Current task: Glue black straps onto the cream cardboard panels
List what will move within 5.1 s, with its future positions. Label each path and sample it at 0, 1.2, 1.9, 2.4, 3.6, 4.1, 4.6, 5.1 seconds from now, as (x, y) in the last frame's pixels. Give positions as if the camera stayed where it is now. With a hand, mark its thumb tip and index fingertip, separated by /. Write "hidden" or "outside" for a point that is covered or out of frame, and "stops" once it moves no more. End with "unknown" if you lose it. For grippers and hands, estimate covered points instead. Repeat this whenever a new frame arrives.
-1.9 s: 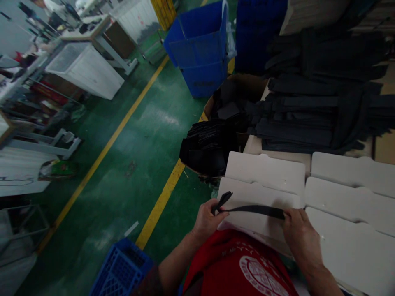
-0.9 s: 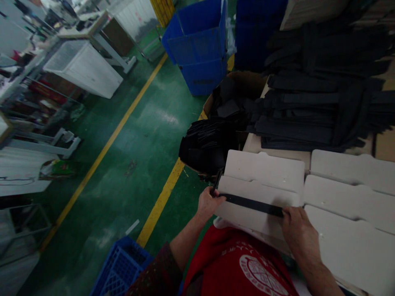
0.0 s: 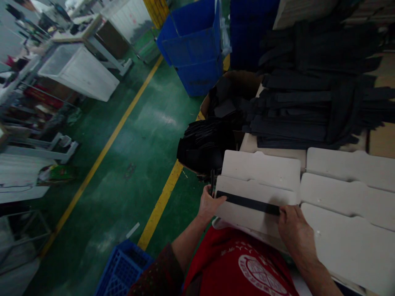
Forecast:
black strap: hidden hidden hidden hidden (257, 209) (258, 177) (259, 171) (258, 172)
small bunch of black straps: (213, 184) (214, 183) (210, 191) (235, 213) (229, 203) (221, 161) (225, 159) (226, 159)
left hand: (225, 198)/(215, 188) (228, 198)/(222, 192) (225, 201)/(217, 193) (239, 229)/(236, 239) (237, 219)/(238, 221) (232, 174)/(228, 173) (233, 169)/(230, 169) (232, 169)/(230, 167)
right hand: (282, 211)/(281, 210) (276, 207)/(280, 212) (277, 208)/(277, 213) (249, 211)/(247, 194) (277, 211)/(279, 214) (293, 182)/(292, 184) (292, 177)/(289, 178) (292, 177)/(288, 177)

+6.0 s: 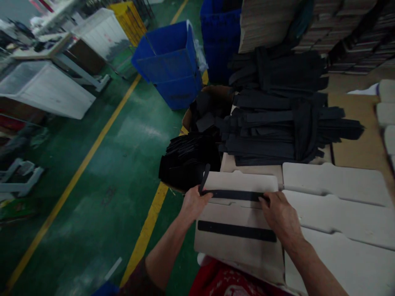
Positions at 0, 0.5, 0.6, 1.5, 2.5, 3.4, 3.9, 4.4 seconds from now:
small bunch of black straps: (203, 181) (212, 195) (210, 193) (201, 188) (202, 180) (202, 179) (199, 181) (199, 182)
left hand: (210, 194)/(208, 194) (213, 207)/(210, 206) (212, 205)/(209, 204) (212, 195)/(202, 194) (219, 194)/(211, 187) (217, 197)/(211, 188) (212, 197)/(209, 191) (212, 196)/(209, 189)
right hand: (263, 198)/(264, 196) (262, 197)/(265, 197) (262, 197)/(265, 197) (262, 197)/(265, 198) (262, 196)/(265, 197) (262, 196)/(264, 200) (266, 194)/(275, 181) (264, 190)/(268, 178)

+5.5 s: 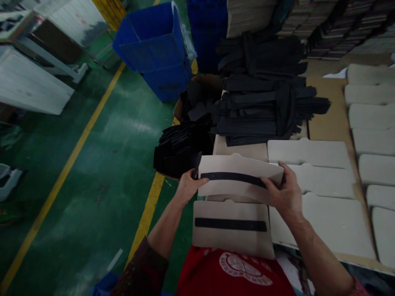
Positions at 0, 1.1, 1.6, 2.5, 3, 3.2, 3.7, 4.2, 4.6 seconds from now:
black strap: (236, 177) (228, 217) (228, 214) (232, 202) (232, 201) (234, 203) (231, 200) (227, 200) (232, 200)
small bunch of black straps: (196, 169) (184, 210) (187, 202) (192, 189) (190, 195) (191, 198) (190, 190) (192, 190) (236, 218)
cream cardboard panel: (238, 178) (230, 219) (228, 214) (231, 205) (231, 203) (233, 205) (231, 202) (228, 204) (231, 202)
left hand: (209, 180)/(204, 174) (200, 219)/(192, 216) (201, 211)/(198, 206) (202, 193)/(202, 195) (197, 200)/(199, 205) (198, 200)/(200, 204) (203, 196)/(202, 194) (201, 196)/(198, 194) (249, 234)/(247, 241)
right hand: (263, 178)/(278, 164) (256, 208)/(265, 194) (254, 226)/(258, 210) (234, 184)/(237, 173) (221, 188)/(224, 177) (208, 189)/(207, 178) (204, 187)/(205, 175) (238, 205)/(236, 192) (281, 234)/(271, 214)

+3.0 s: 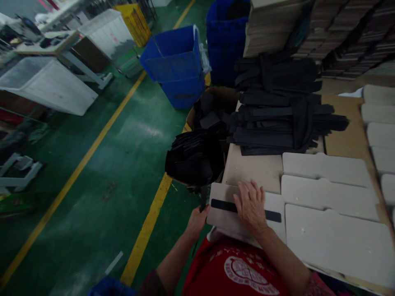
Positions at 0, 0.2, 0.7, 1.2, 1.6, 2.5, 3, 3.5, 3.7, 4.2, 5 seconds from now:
black strap: hidden hidden hidden hidden hidden (354, 256) (341, 244) (331, 236) (338, 237) (336, 237) (342, 242)
small bunch of black straps: (203, 200) (204, 203) (204, 195) (206, 196) (254, 227) (313, 243) (286, 221) (285, 219) (284, 219) (286, 218) (290, 225)
left hand: (211, 206)/(212, 211) (212, 206)/(213, 210) (218, 202)/(215, 201) (215, 201)/(211, 200) (269, 243)/(265, 252) (338, 266)/(321, 266) (302, 237)/(293, 235) unknown
right hand: (236, 196)/(239, 185) (222, 195)/(222, 185) (218, 193)/(220, 181) (254, 214)/(253, 200) (303, 247)/(290, 226) outside/(391, 273) outside/(386, 255) (391, 252)/(380, 246) (392, 252)/(381, 245) (388, 252)/(378, 245) (387, 253)/(381, 249)

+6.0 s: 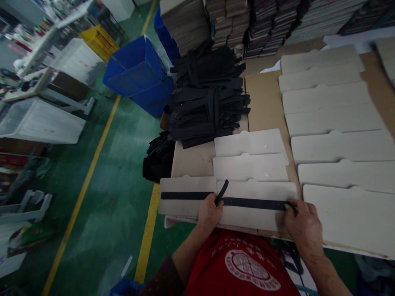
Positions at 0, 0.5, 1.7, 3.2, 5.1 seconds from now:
black strap: (255, 203) (256, 203) (255, 203) (258, 202) (189, 200)
small bunch of black straps: (220, 195) (221, 193) (217, 193) (229, 195) (153, 191)
cream cardboard panel: (256, 206) (256, 206) (256, 206) (256, 206) (186, 202)
left hand: (220, 202)/(219, 198) (222, 202)/(219, 199) (224, 205)/(218, 200) (228, 199)/(226, 199) (154, 194)/(160, 199)
right hand: (288, 206)/(289, 202) (288, 206)/(289, 201) (288, 205)/(289, 201) (294, 199)/(295, 204) (211, 199)/(218, 193)

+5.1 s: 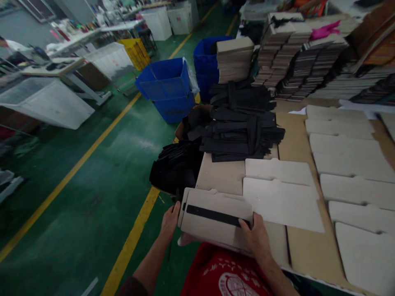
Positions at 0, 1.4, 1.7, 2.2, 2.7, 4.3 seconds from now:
black strap: (215, 216) (228, 228) (230, 226) (225, 225) (231, 227) (231, 227)
small bunch of black straps: (177, 199) (200, 217) (199, 210) (204, 200) (230, 209) (245, 188)
cream cardboard panel: (217, 218) (228, 230) (229, 228) (227, 227) (231, 229) (231, 229)
left hand: (179, 203)/(182, 210) (201, 219)/(196, 210) (201, 213)/(198, 204) (205, 206)/(203, 195) (234, 213)/(237, 224) (255, 195)/(249, 195)
right hand: (242, 219)/(247, 214) (252, 227)/(262, 213) (251, 233)/(266, 219) (251, 226)/(256, 213) (247, 207)/(243, 196) (310, 203)/(309, 202)

